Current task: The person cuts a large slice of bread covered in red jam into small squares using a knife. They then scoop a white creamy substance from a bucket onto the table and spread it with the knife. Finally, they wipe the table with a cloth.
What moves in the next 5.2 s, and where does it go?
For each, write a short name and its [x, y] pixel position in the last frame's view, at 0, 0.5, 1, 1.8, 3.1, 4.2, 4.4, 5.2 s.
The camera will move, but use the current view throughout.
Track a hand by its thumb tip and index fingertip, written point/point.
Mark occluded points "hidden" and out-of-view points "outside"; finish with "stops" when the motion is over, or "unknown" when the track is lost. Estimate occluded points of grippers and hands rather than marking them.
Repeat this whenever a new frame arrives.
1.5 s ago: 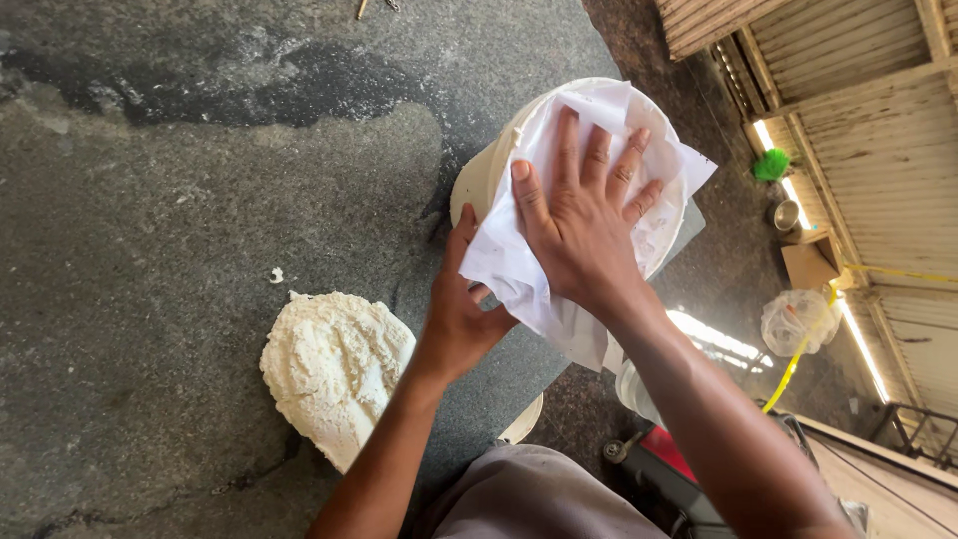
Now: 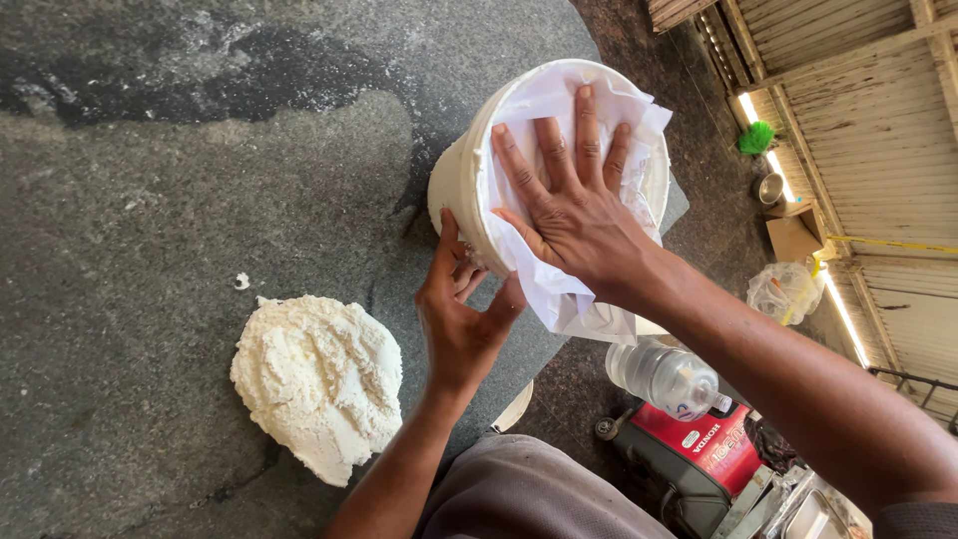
small white plastic bucket: [536, 180] [538, 175] [539, 178] [547, 185] [560, 187] [569, 184] stops
white paper sheet: [581, 195] [576, 193] [580, 191] [671, 152] [592, 181] [569, 202] stops
left hand: [524, 286]/[452, 211] [523, 276]/[458, 209] [523, 276]/[454, 209] [516, 278]/[452, 206] [521, 276]/[457, 202] [520, 277]/[461, 208] [516, 278]/[466, 207] [512, 269]/[464, 210]
right hand: [496, 218]/[500, 130] [507, 235]/[493, 149] [513, 238]/[486, 155] [782, 113]/[760, 112] [556, 339]/[573, 241] outside/[763, 453] [551, 445]/[553, 357] [709, 430]/[694, 379]

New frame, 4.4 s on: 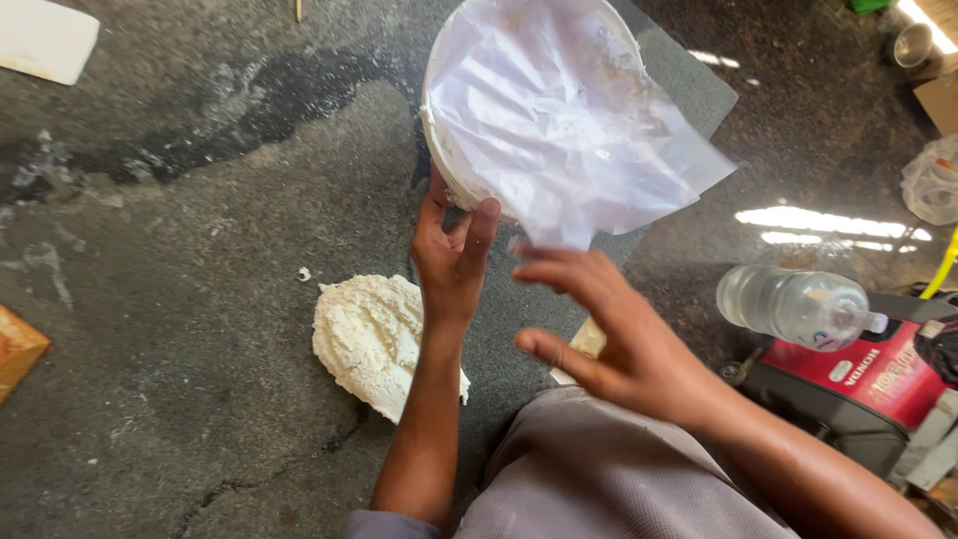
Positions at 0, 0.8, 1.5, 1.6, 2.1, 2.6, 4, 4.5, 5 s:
small white plastic bucket: [527, 108] [526, 110] [491, 113] [455, 98] [132, 12] hidden hidden hidden hidden
green-handled spatula knife: hidden hidden hidden hidden hidden [728, 470] [644, 360] [591, 360] [585, 365]
left hand: [490, 210]/[450, 160] [485, 203]/[453, 164] [470, 181]/[443, 163] [428, 182]/[420, 165] [242, 66]/[246, 88] [610, 371]/[585, 323] [506, 378]/[529, 347] unknown
right hand: [519, 347]/[513, 269] [639, 298]/[631, 256] [626, 179]/[614, 120] [710, 171]/[713, 126] [821, 332]/[857, 289] [793, 446]/[804, 426] [641, 356]/[636, 334] [590, 362]/[598, 347] [591, 372]/[598, 364]

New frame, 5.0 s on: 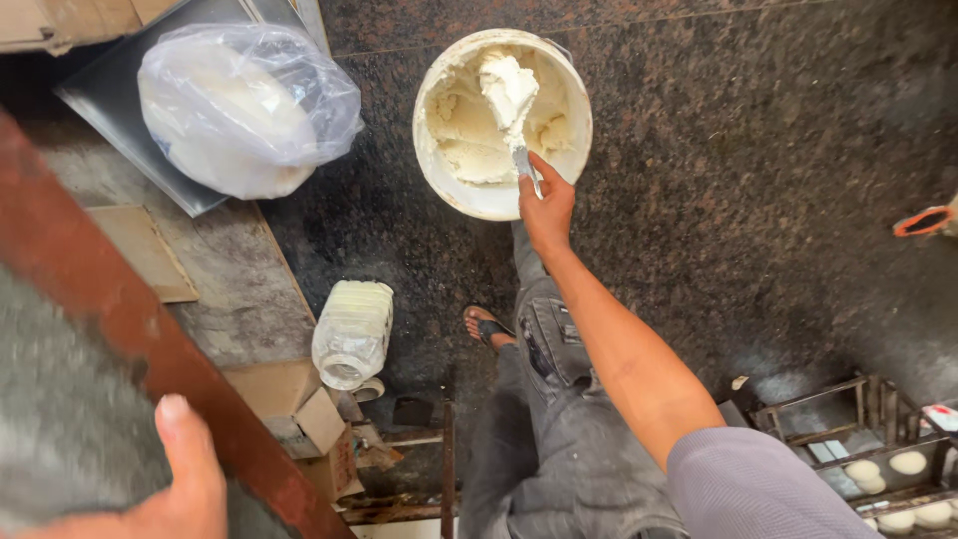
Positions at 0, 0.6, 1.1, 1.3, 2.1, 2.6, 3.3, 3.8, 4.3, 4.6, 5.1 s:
green-handled spatula knife: [522, 162] [607, 516] outside outside [608, 279] [599, 122] [456, 142] outside outside hidden outside
left hand: [181, 450]/[58, 513] outside outside outside outside unknown
right hand: [524, 175]/[532, 152] outside/[630, 494] outside outside [631, 298]/[617, 262] [582, 123]/[578, 114] [484, 162]/[470, 139] outside outside unknown

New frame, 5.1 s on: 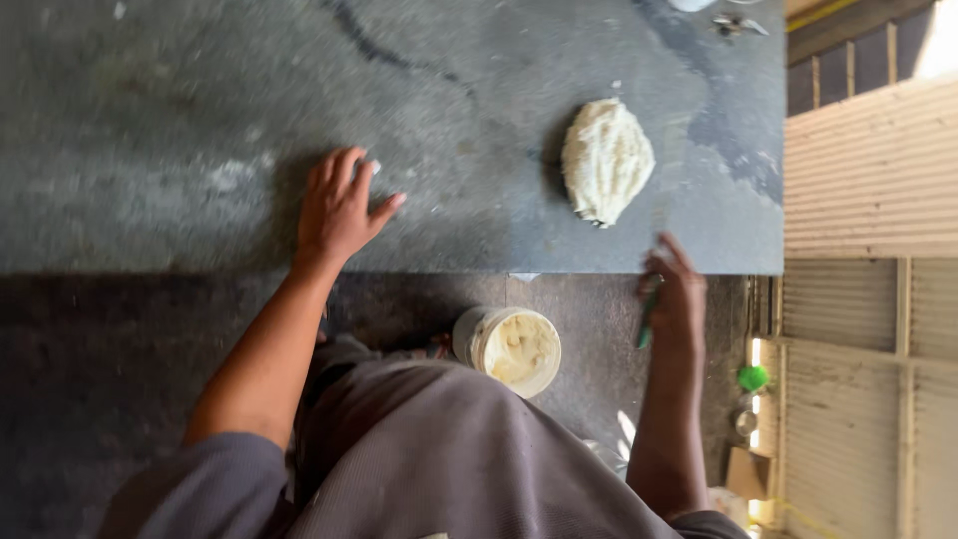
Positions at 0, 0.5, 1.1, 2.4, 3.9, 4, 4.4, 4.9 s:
green-handled spatula knife: [656, 269] [630, 208] [603, 207] [703, 224] [641, 224] [596, 236] [608, 226] [615, 220]
right hand: [663, 250]/[661, 240] [626, 238]/[630, 229] [595, 248]/[606, 226] [638, 260]/[688, 235] [624, 243]/[625, 234] [598, 238]/[598, 232] [610, 228]/[612, 215] [614, 247]/[609, 225]

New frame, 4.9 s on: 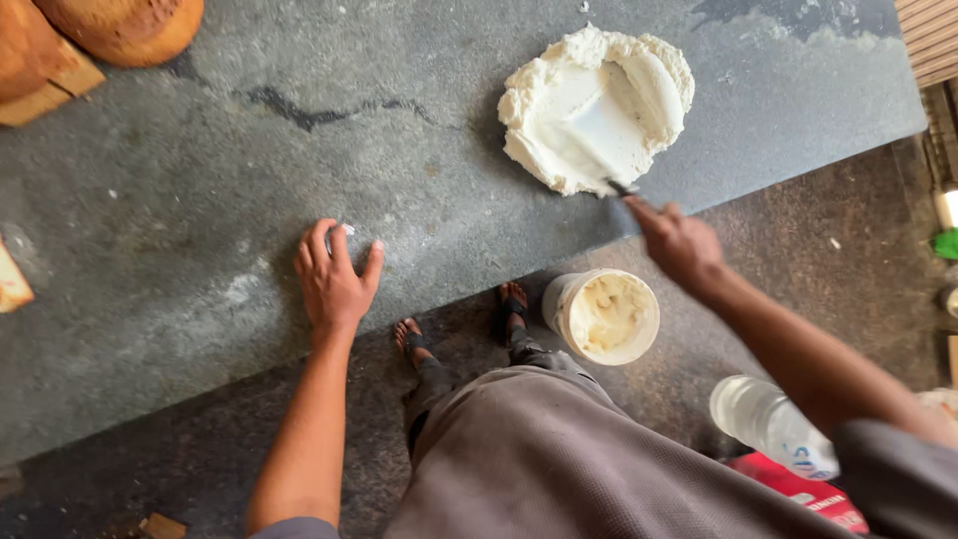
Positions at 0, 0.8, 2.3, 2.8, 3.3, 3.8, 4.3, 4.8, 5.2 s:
green-handled spatula knife: [617, 186] [639, 205] [690, 252] hidden hidden hidden hidden hidden hidden
left hand: [375, 245]/[340, 230] [411, 238]/[371, 214] [477, 378]/[425, 358] [369, 506]/[329, 495] outside outside outside outside outside
right hand: [631, 212]/[619, 188] [628, 198]/[628, 186] [538, 311]/[522, 280] [332, 509]/[293, 481] [148, 455]/[79, 416] outside outside outside outside

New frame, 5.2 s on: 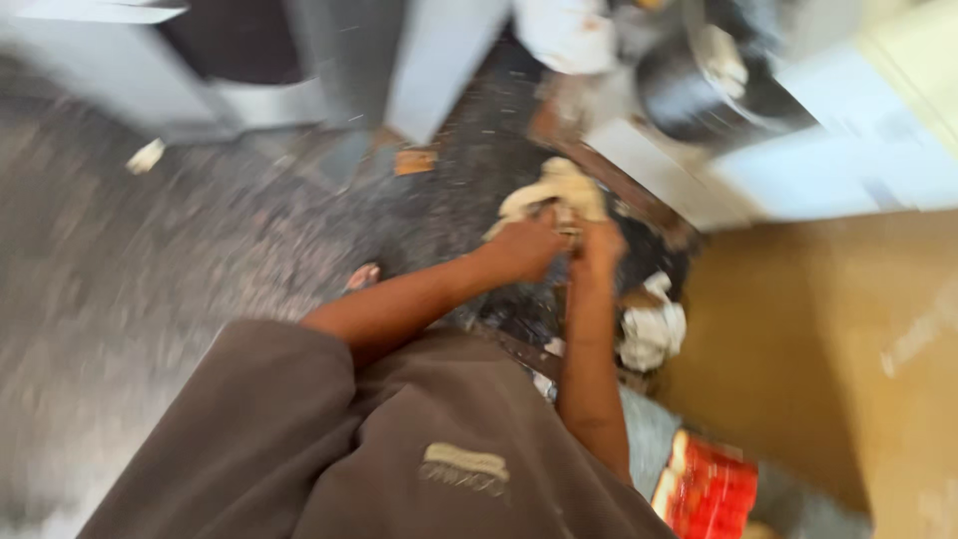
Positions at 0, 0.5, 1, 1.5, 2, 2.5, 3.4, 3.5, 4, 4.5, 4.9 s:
stained white cloth rag: [554, 198] [405, 157] [355, 261] [150, 254] outside outside outside outside hidden hidden hidden
left hand: [535, 271]/[556, 249] [417, 152]/[428, 163] [348, 215]/[347, 243] [142, 217]/[176, 234] outside/[12, 256] outside outside unknown
right hand: [581, 213]/[585, 205] [418, 187]/[421, 146] [359, 246]/[339, 185] [159, 256]/[118, 225] outside outside unknown

